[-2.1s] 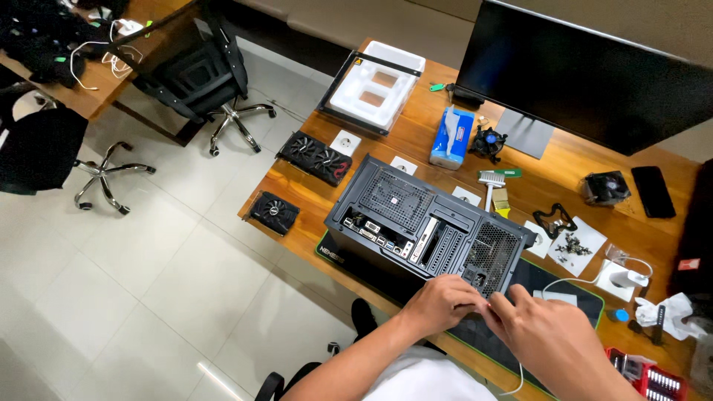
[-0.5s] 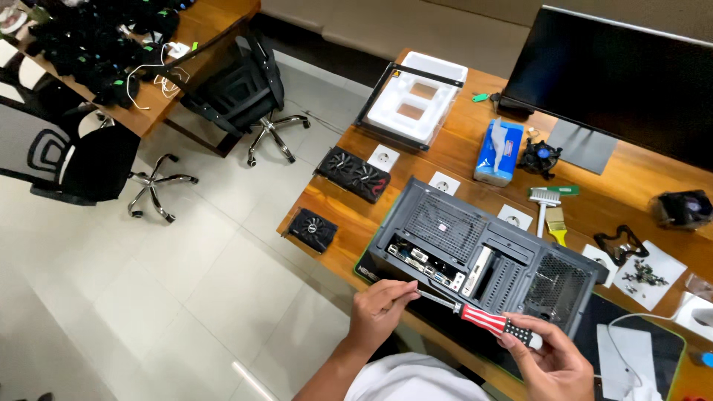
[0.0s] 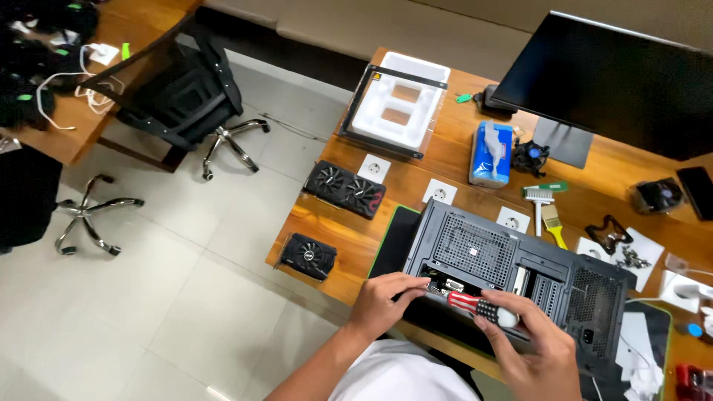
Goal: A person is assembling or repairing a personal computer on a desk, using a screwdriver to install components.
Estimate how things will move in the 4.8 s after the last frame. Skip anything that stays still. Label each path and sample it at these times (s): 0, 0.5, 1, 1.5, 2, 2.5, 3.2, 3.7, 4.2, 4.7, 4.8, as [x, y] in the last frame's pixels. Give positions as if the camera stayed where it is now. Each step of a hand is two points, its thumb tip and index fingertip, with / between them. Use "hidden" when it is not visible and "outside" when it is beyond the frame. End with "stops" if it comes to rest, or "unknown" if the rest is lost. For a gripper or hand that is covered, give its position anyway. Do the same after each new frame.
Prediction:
screwdriver with stars-and-stripes handle: [468, 302] [451, 295] [440, 292] [435, 290] [437, 292] [446, 291] [441, 295] [439, 297] [443, 293] [436, 293] [437, 293]
right hand: [483, 319]/[487, 296] [459, 311]/[460, 283] [448, 308]/[443, 280] [451, 303]/[427, 284] [436, 306]/[443, 296] [438, 299]/[464, 292] [436, 304]/[476, 310] [439, 308]/[458, 304] [434, 289]/[461, 301] [438, 308]/[439, 291] [436, 305]/[442, 294]

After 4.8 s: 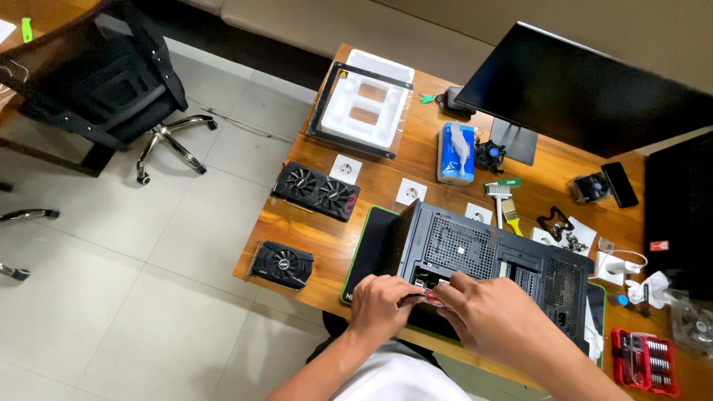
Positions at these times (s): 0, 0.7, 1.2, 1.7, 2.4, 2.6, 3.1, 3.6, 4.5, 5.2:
screwdriver with stars-and-stripes handle: [435, 296] [437, 295] [433, 297] [435, 294] [445, 299] [443, 294] [438, 295] [437, 299] [462, 316] [531, 347]
left hand: [422, 297]/[421, 293] [422, 297]/[421, 293] [421, 294]/[421, 294] [422, 296]/[421, 294] [422, 297]/[418, 295] [419, 296]/[420, 293] [420, 299]/[422, 291] [416, 298]/[417, 297] [448, 297]/[443, 261] [584, 344]/[584, 332]
right hand: [438, 309]/[441, 298] [438, 305]/[445, 284] [440, 304]/[439, 299] [436, 305]/[441, 299] [428, 297]/[459, 302] [426, 305]/[452, 284] [434, 308]/[442, 292] [422, 297]/[451, 304] [520, 332]/[502, 322] [560, 368]/[560, 346]

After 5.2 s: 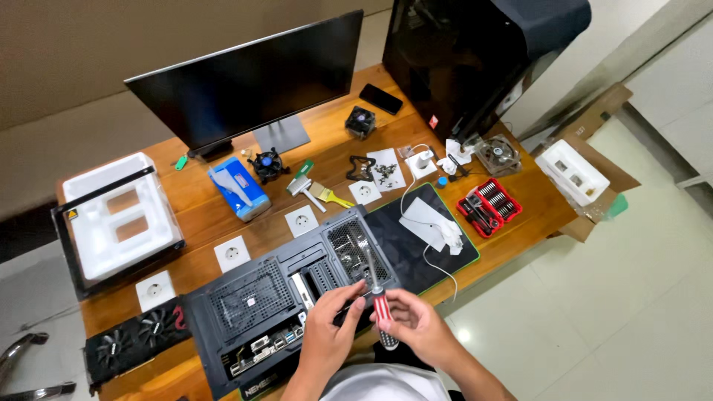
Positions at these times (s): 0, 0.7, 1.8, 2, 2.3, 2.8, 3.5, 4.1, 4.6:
black computer case: [287, 306] [289, 292] [299, 289] [305, 288] [305, 288] [304, 291] [302, 296] [325, 337] [339, 358]
screwdriver with stars-and-stripes handle: [381, 303] [440, 244] [434, 230] [434, 227] [437, 233] stops
left hand: [363, 301]/[366, 284] [414, 266]/[416, 258] [411, 254]/[415, 247] [322, 259]/[331, 250] [194, 293]/[164, 300] [197, 291]/[192, 289] [200, 286]/[200, 287] [209, 354]/[207, 341] outside/[217, 385]
right hand: [380, 323]/[376, 300] [443, 250]/[446, 243] [438, 234]/[437, 225] [421, 237]/[420, 230] [388, 225]/[384, 220] [351, 223]/[356, 227] [366, 223]/[376, 230] [387, 269]/[387, 256] [417, 312]/[420, 282]

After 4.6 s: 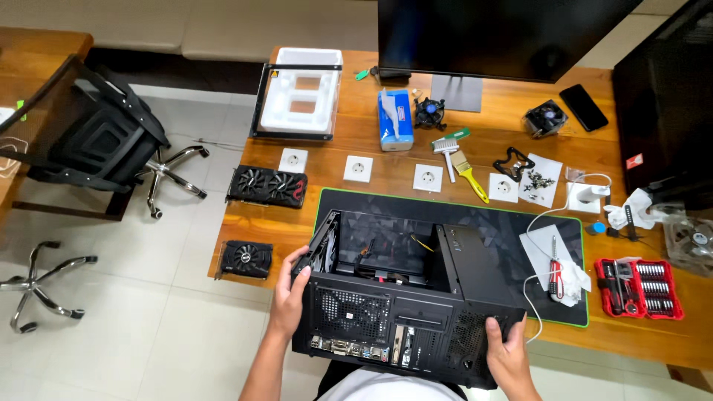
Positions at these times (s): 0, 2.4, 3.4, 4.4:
black computer case: [401, 301] [415, 251] [412, 264] [391, 247]
left hand: [306, 268]/[308, 249] [341, 245]/[334, 216] [338, 248]/[327, 221] [329, 239]/[326, 225]

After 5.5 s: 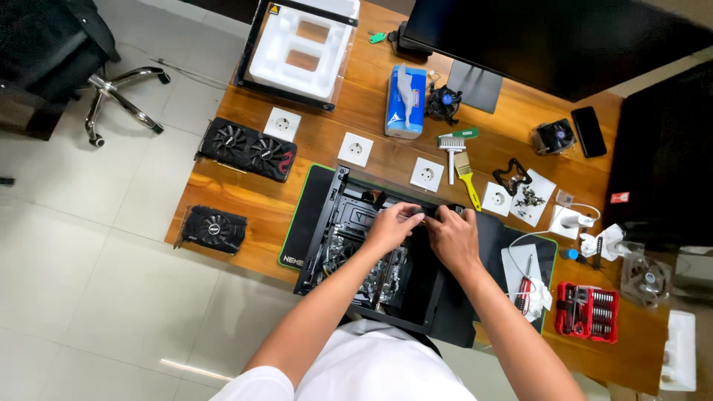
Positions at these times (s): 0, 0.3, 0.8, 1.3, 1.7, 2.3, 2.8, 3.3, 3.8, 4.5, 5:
yellow and black power cable: [423, 217] [429, 219] [436, 218] [443, 217] [442, 219] hidden hidden [409, 206] hidden hidden hidden
multicolored power cable bundle with connector: [374, 197] [374, 197] [374, 197] [374, 197] [374, 197] [374, 197] [374, 197] [374, 197] [374, 197] [369, 200] [382, 213]
left hand: [422, 217]/[419, 205] [425, 218]/[426, 208] [439, 216]/[430, 207] [446, 216]/[439, 211] [443, 219]/[441, 214] [436, 216]/[433, 220] [426, 228]/[435, 220] [354, 216]/[371, 210] [330, 217]/[322, 200] stops
right hand: [427, 223]/[429, 226] [441, 222]/[439, 211] [453, 225]/[461, 208] [451, 224]/[460, 208] [452, 224]/[460, 207] [451, 224]/[460, 207] [452, 223]/[460, 207] [451, 225]/[453, 214] [416, 226]/[411, 220] [361, 199]/[364, 205] [383, 213]/[383, 215]

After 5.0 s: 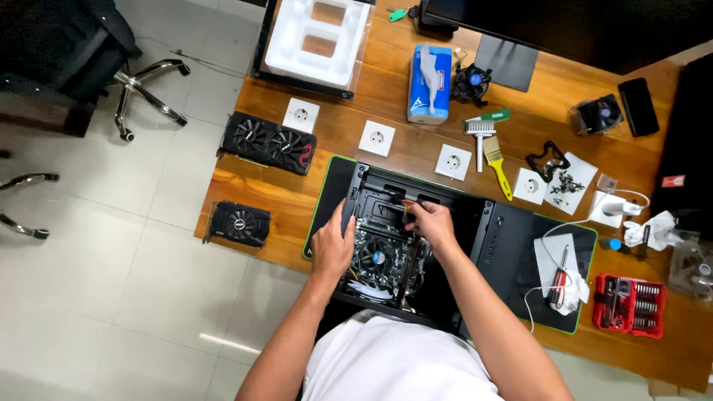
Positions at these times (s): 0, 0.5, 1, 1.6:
multicolored power cable bundle with connector: [407, 207] [395, 216] [383, 205] [386, 202]
right hand: [408, 208]/[407, 209] [395, 229]/[396, 224] [388, 222]/[387, 215] [392, 206]/[387, 204]

